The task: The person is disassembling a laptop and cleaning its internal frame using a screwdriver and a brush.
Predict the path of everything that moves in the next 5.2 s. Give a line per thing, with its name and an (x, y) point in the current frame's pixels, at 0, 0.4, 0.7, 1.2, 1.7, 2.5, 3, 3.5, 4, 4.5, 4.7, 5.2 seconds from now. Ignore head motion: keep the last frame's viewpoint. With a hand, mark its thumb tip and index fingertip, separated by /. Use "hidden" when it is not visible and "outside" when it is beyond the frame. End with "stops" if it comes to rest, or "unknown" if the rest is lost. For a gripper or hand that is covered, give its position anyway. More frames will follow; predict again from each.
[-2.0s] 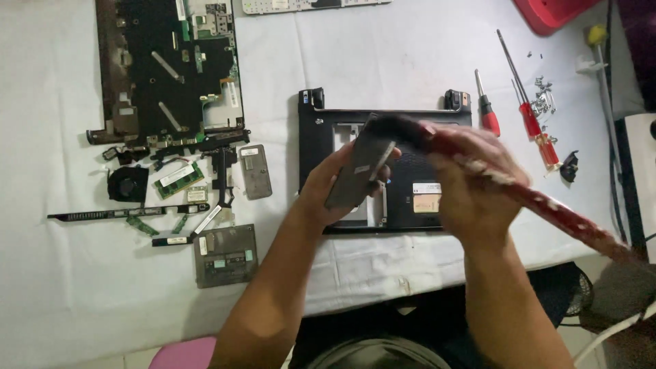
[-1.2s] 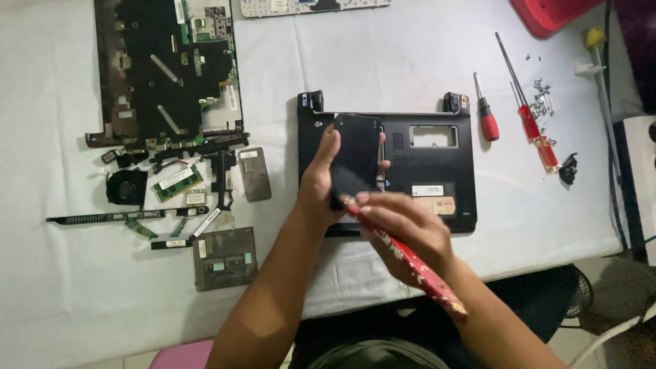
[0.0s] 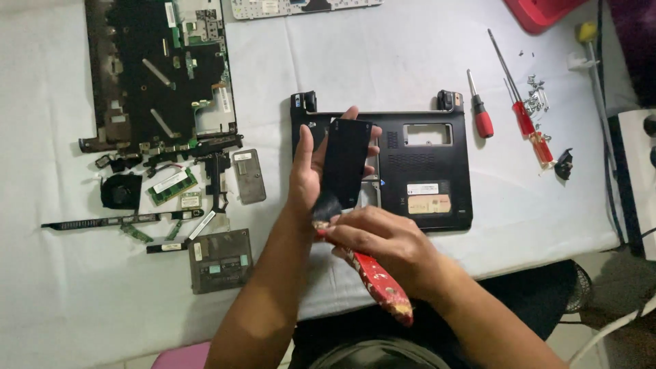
red-handled paintbrush: (354, 256) (418, 182) (457, 182) (407, 208) (445, 202) (384, 260) (453, 202) (410, 274) (409, 244) (418, 206) (486, 176) (410, 271)
large black and grey access cover: (346, 162) (353, 179) (359, 188) (341, 165) (353, 177) (356, 171) (362, 181) (333, 157) (329, 170) (356, 170) (355, 184) (343, 173)
left hand: (300, 129)/(355, 112) (329, 143)/(370, 132) (357, 165)/(376, 126) (314, 136)/(341, 105) (323, 140)/(368, 122) (331, 138)/(375, 123) (349, 150)/(386, 129) (310, 127)/(317, 116) (302, 136)/(356, 116) (338, 145)/(378, 125) (343, 152)/(380, 144) (328, 139)/(362, 122)
right hand: (333, 243)/(328, 230) (390, 162)/(394, 142) (404, 170)/(410, 152) (371, 198)/(372, 186) (408, 189)/(412, 176) (344, 247)/(342, 233) (406, 181)/(419, 165) (372, 278)/(365, 256) (372, 244)/(368, 223) (368, 214)/(370, 192) (432, 157)/(443, 139) (370, 272)/(363, 249)

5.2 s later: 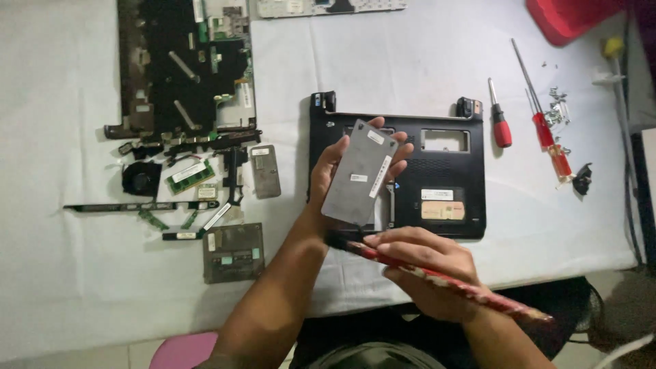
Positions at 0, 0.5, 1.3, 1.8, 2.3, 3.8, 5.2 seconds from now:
red-handled paintbrush: (425, 274) (506, 217) (499, 220) (513, 221) (527, 233) (382, 266) (427, 269)
large black and grey access cover: (360, 173) (323, 188) (133, 275) (140, 269) stops
black laptop bottom case: (398, 175) (398, 175) (398, 175) (398, 175) (398, 178) (393, 130) (382, 128)
left hand: (347, 139)/(381, 124) (296, 142)/(328, 126) (113, 282)/(87, 270) (203, 243)/(189, 229) (320, 193)/(305, 190) (321, 175)/(352, 159) (298, 170)/(333, 154)
right hand: (384, 272)/(378, 249) (499, 215)/(496, 207) (505, 219)/(499, 208) (501, 216)/(500, 209) (503, 227)/(503, 225) (352, 261)/(348, 236) (390, 260)/(393, 250)

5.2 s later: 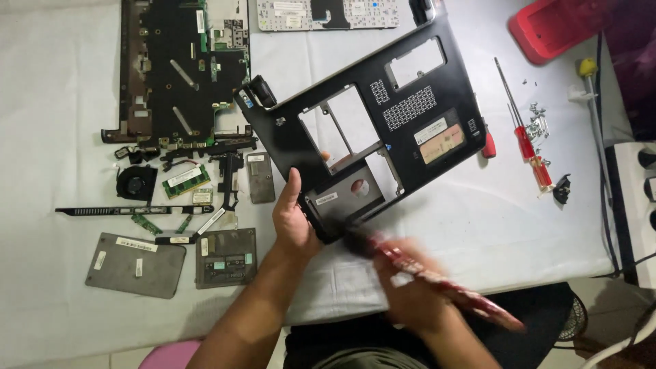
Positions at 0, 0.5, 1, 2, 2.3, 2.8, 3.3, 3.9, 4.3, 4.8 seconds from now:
red-handled paintbrush: (415, 270) (482, 241) (467, 264) (384, 256) (440, 222) (508, 194) (421, 181) (555, 121) (542, 147) (486, 172)
black laptop bottom case: (373, 133) (374, 130) (376, 127) (389, 137) (394, 145) (422, 186) (425, 189) (416, 183) (417, 185) (428, 195)
left hand: (293, 171)/(327, 157) (291, 168)/(327, 154) (284, 165)/(321, 154) (298, 170)/(337, 163) (309, 172)/(345, 168) (335, 181)/(367, 160) (346, 190)/(376, 186) (329, 181)/(385, 189) (326, 185)/(379, 181) (335, 183)/(384, 186)
right hand: (380, 261)/(383, 251) (450, 224)/(482, 208) (433, 248)/(477, 219) (362, 238)/(348, 210) (417, 203)/(424, 175) (458, 169)/(491, 145) (402, 171)/(400, 158) (526, 117)/(537, 124) (493, 150)/(505, 160) (430, 178)/(444, 169)

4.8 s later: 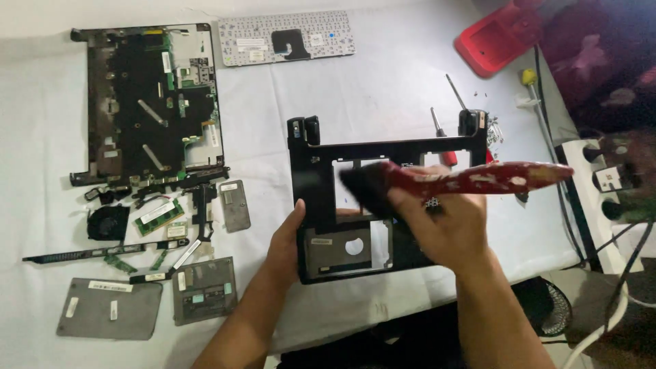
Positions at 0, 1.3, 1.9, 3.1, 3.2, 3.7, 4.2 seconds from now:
red-handled paintbrush: (436, 181) (281, 237) (345, 266) (509, 214) (532, 211) (516, 191) (463, 205)
black laptop bottom case: (392, 207) (381, 198) (360, 172) (341, 159) (351, 163) (370, 188) (384, 215)
left hand: (302, 204)/(350, 203) (264, 183)/(303, 213) (263, 184)/(310, 177) (246, 185)/(264, 181) (253, 182)/(282, 185) (273, 190)/(278, 193) (285, 194)/(290, 196)
right hand: (387, 192)/(399, 182) (289, 234)/(286, 228) (322, 269)/(321, 252) (480, 201)/(493, 205) (502, 192)/(512, 194) (480, 176)/(488, 181) (415, 211)/(419, 196)

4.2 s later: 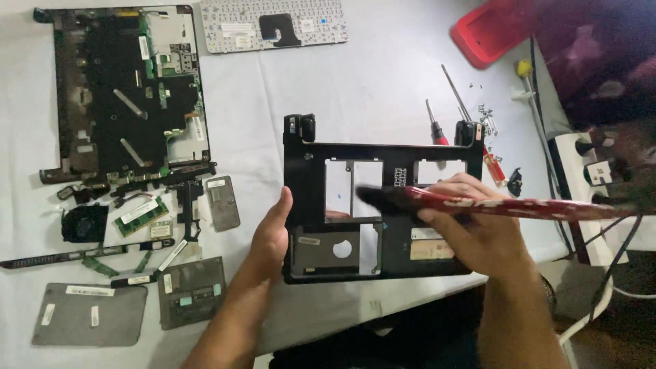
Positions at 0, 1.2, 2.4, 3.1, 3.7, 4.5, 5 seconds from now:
red-handled paintbrush: (466, 204) (470, 188) (323, 143) (305, 180) (297, 230) (497, 228) (439, 183)
black laptop bottom case: (382, 211) (386, 214) (205, 83) (199, 86) (215, 87) (241, 97) (233, 92)
left hand: (280, 191)/(285, 192) (288, 195)/(313, 200) (119, 162)/(142, 121) (104, 163)/(127, 118) (124, 160)/(143, 111) (141, 164)/(173, 121) (139, 167)/(166, 122)
right hand: (417, 210)/(421, 194) (442, 186)/(443, 173) (308, 149)/(306, 147) (297, 198)/(290, 178) (288, 234)/(280, 235) (467, 225)/(480, 214) (427, 192)/(435, 191)

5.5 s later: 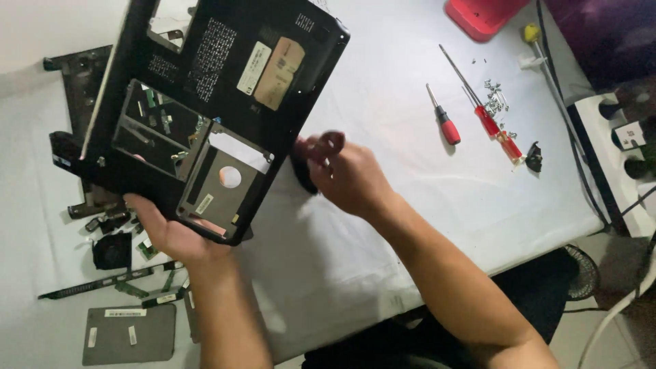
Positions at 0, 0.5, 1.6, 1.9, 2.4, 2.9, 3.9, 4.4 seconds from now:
red-handled paintbrush: (318, 154) (376, 176) (416, 107) (554, 191) (505, 262) (519, 198) (418, 281) (442, 238)
black laptop bottom case: (210, 111) (214, 114) (217, 103) (262, 110) (327, 127) (325, 119) (330, 128) (331, 125)
left hand: (145, 187)/(158, 141) (147, 187)/(156, 146) (146, 192)/(160, 151) (180, 180)/(194, 144) (237, 178)/(290, 166) (235, 174)/(289, 158) (240, 173)/(298, 163) (237, 173)/(292, 161)
right hand: (307, 160)/(305, 147) (370, 188)/(378, 183) (409, 118)/(420, 128) (524, 195)/(529, 184) (495, 281)/(479, 257) (506, 202)/(503, 203) (411, 293)/(401, 278) (426, 250)/(426, 232)

